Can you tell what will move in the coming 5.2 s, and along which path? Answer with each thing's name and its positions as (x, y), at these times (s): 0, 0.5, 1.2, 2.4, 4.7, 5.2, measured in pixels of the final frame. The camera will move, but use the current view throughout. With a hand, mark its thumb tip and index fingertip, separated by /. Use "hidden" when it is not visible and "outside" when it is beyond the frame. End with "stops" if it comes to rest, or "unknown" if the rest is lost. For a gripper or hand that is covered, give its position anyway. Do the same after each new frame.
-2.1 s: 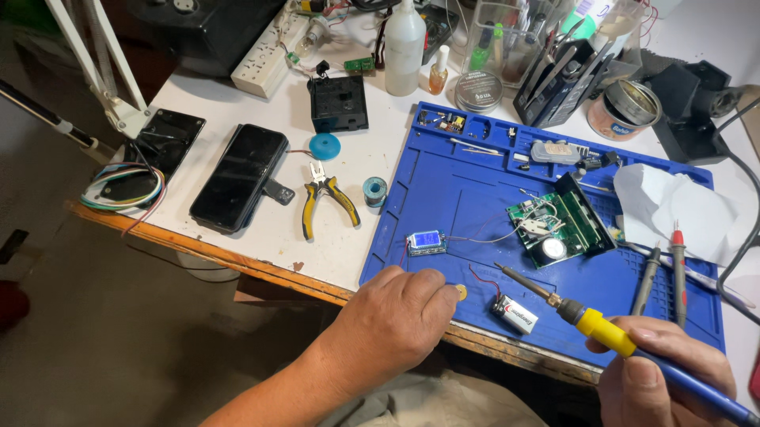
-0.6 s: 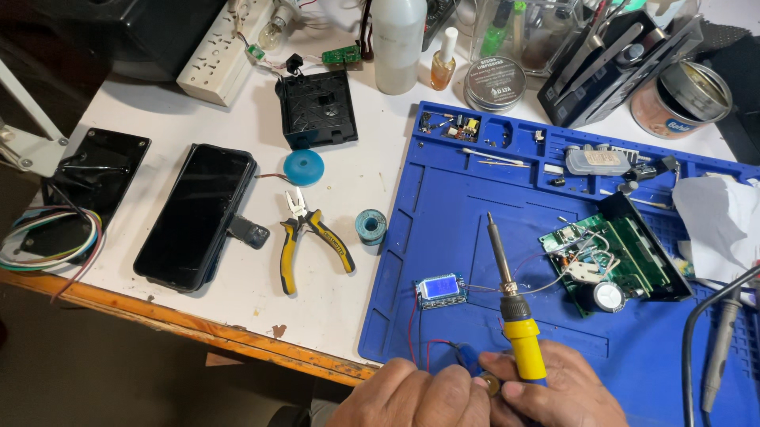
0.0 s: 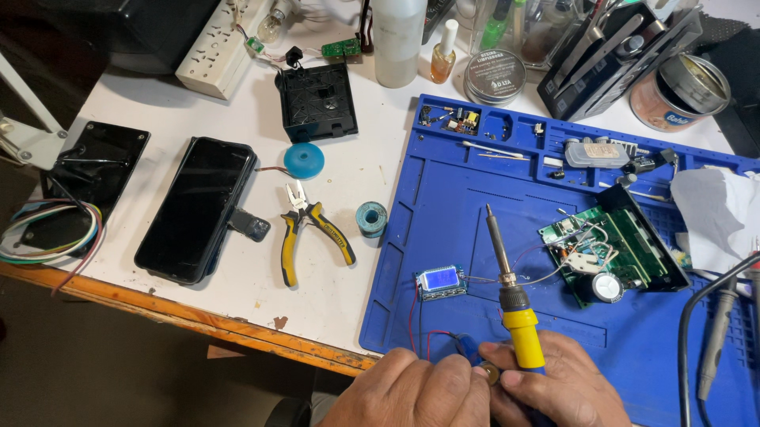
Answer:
yellow and blue soldering iron: (522, 334) (523, 334) (521, 335) (518, 343) outside outside
blue cylindrical battery: (477, 361) (478, 360) (478, 361) (480, 365) (429, 304) (429, 304)
black soldering iron stand: (755, 87) (755, 87) (755, 87) (755, 87) (755, 87) outside
left hand: (479, 364)/(457, 404) (482, 365)/(459, 404) (476, 364)/(456, 412) (485, 396)/(462, 362) unknown
right hand: (511, 376)/(492, 350) (513, 380)/(494, 352) (502, 408)/(507, 378) (479, 391)/(508, 379) outside outside

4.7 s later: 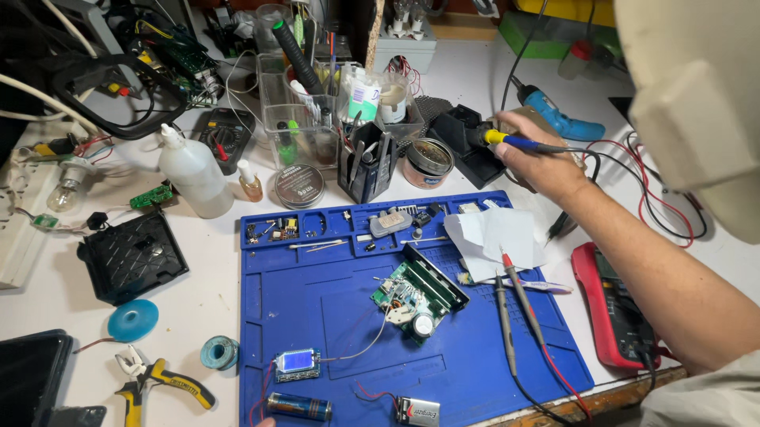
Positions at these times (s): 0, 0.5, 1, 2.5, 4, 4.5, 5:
yellow and blue soldering iron: (499, 138) (522, 136) (483, 94) hidden (463, 115) stops
black soldering iron stand: (468, 142) (486, 145) (447, 100) (447, 131) stops
red multimeter: (615, 306) (615, 306) hidden (683, 238) (663, 244) hidden hidden
white paper sheet: (495, 241) (495, 241) (495, 241) (495, 241) (478, 249) (517, 245) (558, 241)
purple and white toothbrush: (528, 285) (528, 285) (528, 285) (528, 285) (528, 285) (521, 275) (553, 250)
right hand: (493, 147)/(501, 112) (482, 177)/(512, 164) (437, 135)/(468, 123) (636, 265)/(667, 243) (496, 252)/(493, 242) (539, 283)/(535, 247) (560, 272)/(569, 255)

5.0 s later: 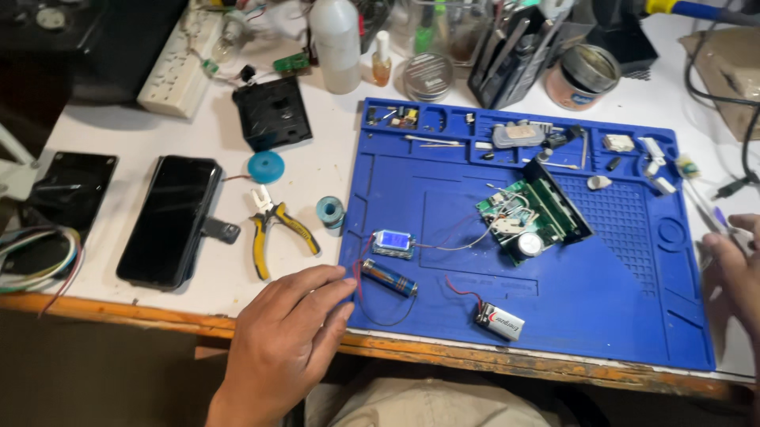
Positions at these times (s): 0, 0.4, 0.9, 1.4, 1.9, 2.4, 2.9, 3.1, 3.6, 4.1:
white paper sheet: (742, 189) outside stops
purple and white toothbrush: (712, 211) (728, 222) stops
green circuit board with black panel: (532, 216) (532, 216) (526, 216) (509, 217) (505, 224) (511, 215) (512, 215) (511, 214) (511, 210) (518, 221)
small blue LCD module: (393, 243) (393, 243) (399, 236) (405, 228) stops
left hand: (348, 303)/(350, 280) (392, 266)/(405, 230) (403, 255)/(396, 238) (418, 246)/(413, 212) (430, 220)/(422, 197) (504, 286)/(478, 266) (508, 243)/(487, 261) (516, 245)/(492, 256) (532, 250)/(507, 254) (512, 272)/(493, 257)
right hand: (711, 238)/(734, 222) (635, 287)/(646, 246) (563, 226)/(569, 216) (547, 208)/(535, 183) (543, 205)/(525, 179) (528, 263)/(524, 237) (518, 259)/(510, 230) (516, 259)/(509, 232) (518, 258)/(512, 235) (634, 167)/(624, 124)

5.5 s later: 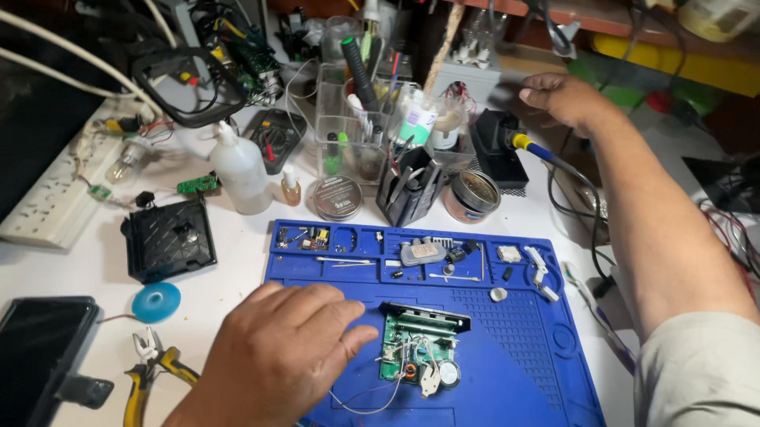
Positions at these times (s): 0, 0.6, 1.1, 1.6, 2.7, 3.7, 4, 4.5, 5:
grey box with light bulbs and wires: (467, 74) (473, 64) (508, 73) (566, 108) (720, 248) (660, 360) (664, 357) (632, 359) (755, 419)
left hand: (373, 328)/(358, 311) (349, 286)/(329, 278) (358, 288)/(336, 281) (361, 302)/(346, 289) (365, 323)/(359, 307) (592, 335)/(594, 287) (598, 420)/(567, 380) (560, 355)/(543, 357) outside
right hand: (522, 94)/(522, 81) (492, 45)/(499, 41) (579, 35)/(566, 31) (585, 95)/(593, 90) outside (678, 414)/(704, 403) outside/(758, 419) (662, 426)/(691, 388) outside

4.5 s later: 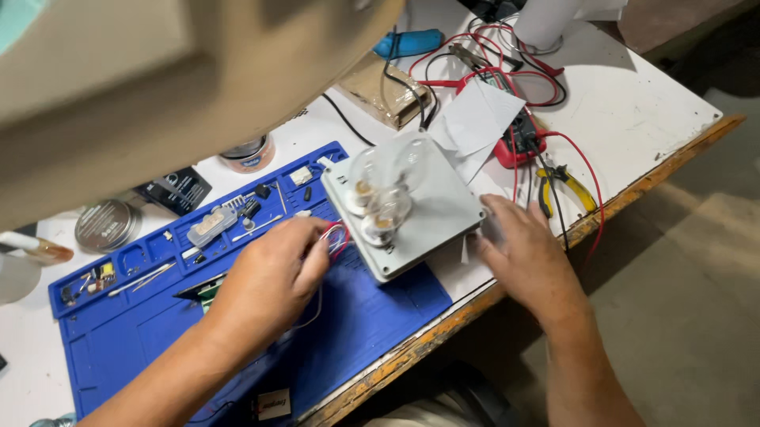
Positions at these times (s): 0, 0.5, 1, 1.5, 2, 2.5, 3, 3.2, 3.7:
grey box with light bulbs and wires: (401, 208) (453, 206) (465, 210) (451, 183) (434, 178) (426, 186) stops
left hand: (328, 244)/(325, 253) (385, 280)/(372, 296) (433, 292)/(426, 290) (376, 256)/(376, 256) (338, 340)/(357, 332) (296, 341)/(304, 323) (359, 327)/(358, 317) (357, 362)/(358, 365) (352, 395)/(320, 420)
right hand: (468, 241)/(485, 196) (528, 231)/(533, 188) (536, 244)/(547, 210) (512, 215)/(536, 179) (431, 244)/(438, 202) (369, 331)/(372, 271) (401, 332)/(399, 321) (380, 362)/(363, 337) (361, 396)/(344, 383)

